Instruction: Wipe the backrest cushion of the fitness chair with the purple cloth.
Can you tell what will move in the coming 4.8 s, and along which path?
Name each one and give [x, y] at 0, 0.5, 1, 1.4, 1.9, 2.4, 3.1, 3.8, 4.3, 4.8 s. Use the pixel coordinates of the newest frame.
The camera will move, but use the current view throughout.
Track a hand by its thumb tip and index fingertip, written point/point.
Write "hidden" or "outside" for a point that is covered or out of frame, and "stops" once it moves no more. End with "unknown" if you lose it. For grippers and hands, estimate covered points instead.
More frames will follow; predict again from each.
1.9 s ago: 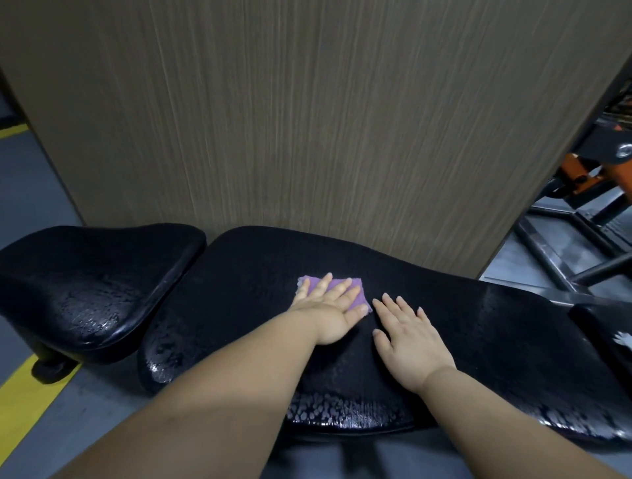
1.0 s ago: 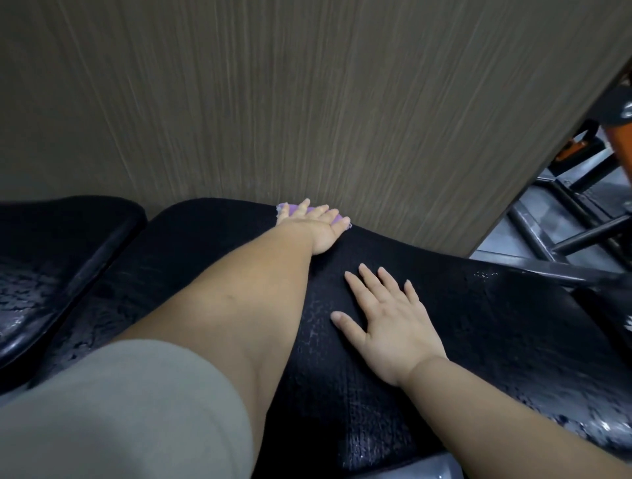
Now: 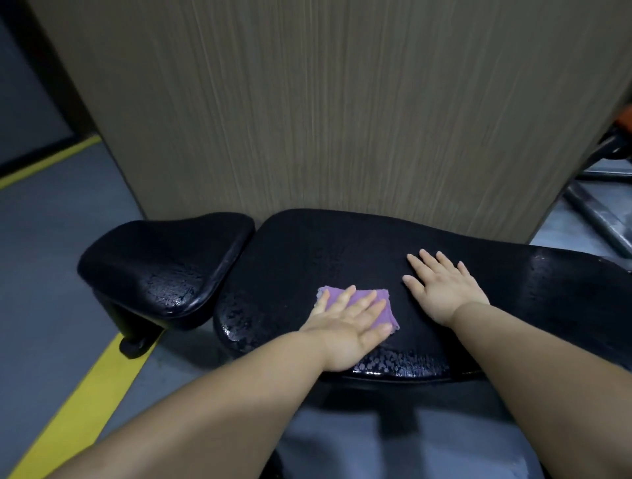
purple cloth: [357, 308] [341, 340] [333, 307] [328, 254] [336, 218] [334, 217] [289, 309] [274, 303] [285, 257] [293, 218]
left hand: [385, 325]/[382, 297] [367, 360]/[369, 326] [356, 317]/[358, 294] [349, 258]/[349, 244] [350, 223]/[352, 212] [351, 221]/[350, 211] [309, 328]/[318, 298] [292, 315]/[301, 291] [304, 263]/[306, 247] [309, 220]/[309, 210]
right hand: [407, 275]/[410, 252] [387, 280]/[393, 258] [372, 280]/[369, 258] [368, 273]/[365, 250] [364, 266]/[363, 242] [362, 265]/[364, 242] [363, 268]/[366, 247] [332, 283]/[333, 258] [327, 280]/[330, 254] [329, 274]/[326, 248]

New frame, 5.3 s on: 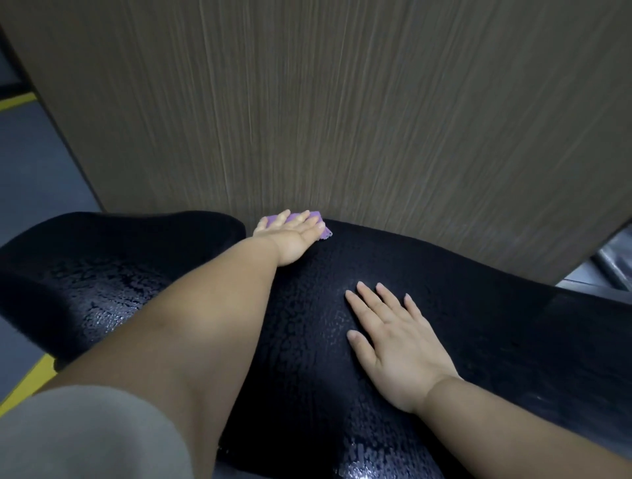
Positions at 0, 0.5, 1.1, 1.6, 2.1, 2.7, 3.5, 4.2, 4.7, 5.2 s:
purple cloth: [297, 224] [266, 273] [233, 355] [242, 424] [224, 373] [243, 292] [236, 259] [241, 247] [230, 251] [236, 254]
left hand: [316, 229]/[314, 216] [283, 281]/[286, 260] [260, 379]/[262, 330] [291, 467]/[273, 387] [252, 361]/[260, 330] [251, 319]/[246, 289] [255, 279]/[240, 267] [270, 270]/[238, 261] [222, 274]/[209, 261] [203, 291]/[213, 259]
right hand: [357, 328]/[347, 283] [354, 324]/[350, 283] [353, 323]/[351, 286] [351, 341]/[345, 310] [263, 395]/[236, 376] [242, 289]/[262, 268] [242, 251]/[238, 238] [248, 245]/[243, 221] [231, 252]/[237, 235] [231, 256]/[234, 254]

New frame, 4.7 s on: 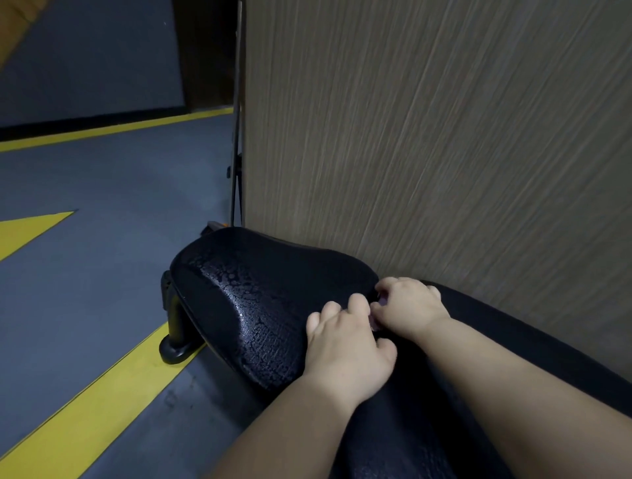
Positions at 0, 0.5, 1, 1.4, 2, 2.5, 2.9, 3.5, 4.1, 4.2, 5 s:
purple cloth: [381, 304] [379, 307] [381, 309] [385, 316] [382, 315] [371, 342] [372, 349] [366, 362] [360, 386] [361, 388] [367, 435]
left hand: [384, 329]/[371, 312] [358, 339]/[365, 308] [362, 340]/[364, 304] [355, 334]/[359, 300] [348, 343]/[360, 305] [346, 353]/[362, 328] [338, 385]/[360, 345] [338, 391]/[358, 354] [336, 437]/[336, 419] [338, 433]/[341, 436] [340, 427]/[337, 431]
right hand: [374, 303]/[377, 286] [376, 308]/[373, 305] [382, 312]/[375, 301] [364, 331]/[362, 310] [377, 334]/[366, 305] [370, 354]/[351, 341] [371, 361]/[350, 338] [370, 379]/[352, 347] [369, 403]/[346, 366] [366, 400]/[344, 365] [373, 476]/[350, 425]

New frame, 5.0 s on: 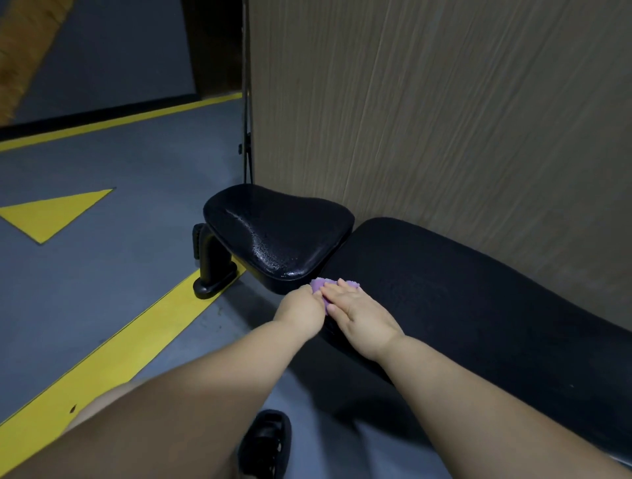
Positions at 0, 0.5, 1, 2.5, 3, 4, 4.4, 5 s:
purple cloth: [331, 290] [337, 324] [346, 339] [406, 387] [503, 433] [556, 442] [493, 420] [611, 455]
left hand: [315, 287]/[315, 297] [332, 340]/[323, 337] [310, 331]/[308, 327] [383, 380]/[395, 309] [386, 370]/[394, 309] [417, 375]/[393, 307] [508, 421]/[484, 342] [542, 398]/[498, 335]
right hand: [330, 302]/[320, 284] [344, 342]/[327, 325] [328, 346]/[346, 310] [407, 411]/[422, 336] [470, 464]/[485, 362] [512, 461]/[542, 369] [474, 478]/[491, 379] outside/[610, 399]

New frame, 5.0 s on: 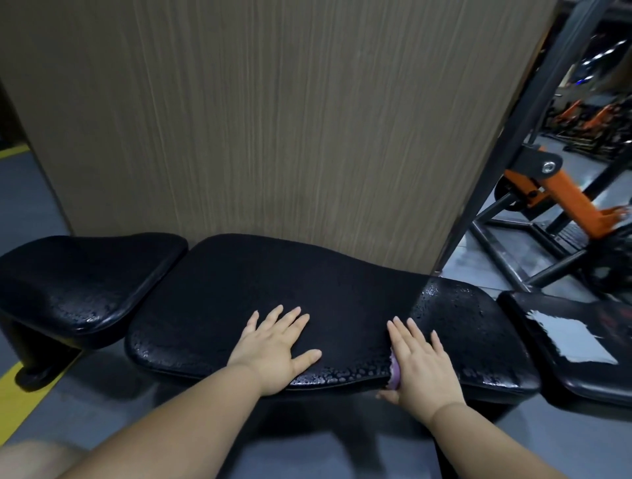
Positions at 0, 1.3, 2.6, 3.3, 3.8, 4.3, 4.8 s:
purple cloth: [396, 370] [353, 379] [368, 373] [359, 377] [486, 384] [386, 373] [474, 382]
left hand: [324, 350]/[308, 310] [314, 338]/[308, 308] [314, 339]/[308, 308] [315, 339]/[309, 308] [316, 340]/[311, 308] [318, 341]/[311, 308] [361, 342]/[346, 307]
right hand: [375, 407]/[392, 328] [343, 437]/[347, 344] [360, 431]/[363, 340] [341, 397]/[346, 317] [459, 408]/[475, 331] [369, 389]/[376, 316] [458, 415]/[458, 333]

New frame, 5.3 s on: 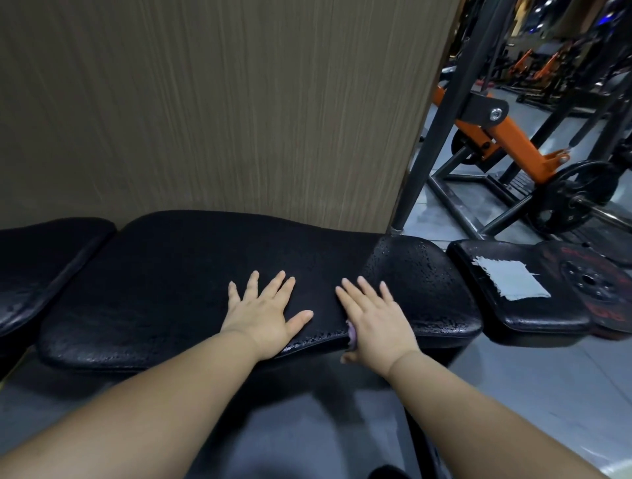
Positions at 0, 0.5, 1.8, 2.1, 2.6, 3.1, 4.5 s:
purple cloth: [353, 335] [394, 331] [420, 333] [456, 332] [458, 312] [464, 301] [451, 263]
left hand: [309, 308]/[291, 273] [336, 303]/[312, 267] [335, 303]/[314, 266] [335, 304]/[314, 266] [334, 303]/[313, 265] [335, 303]/[314, 265] [379, 298]/[368, 265]
right hand: [340, 361]/[338, 283] [385, 377]/[382, 296] [419, 380]/[404, 297] [457, 388]/[435, 299] [445, 339]/[468, 280] [432, 291]/[452, 304] [431, 257]/[441, 263]

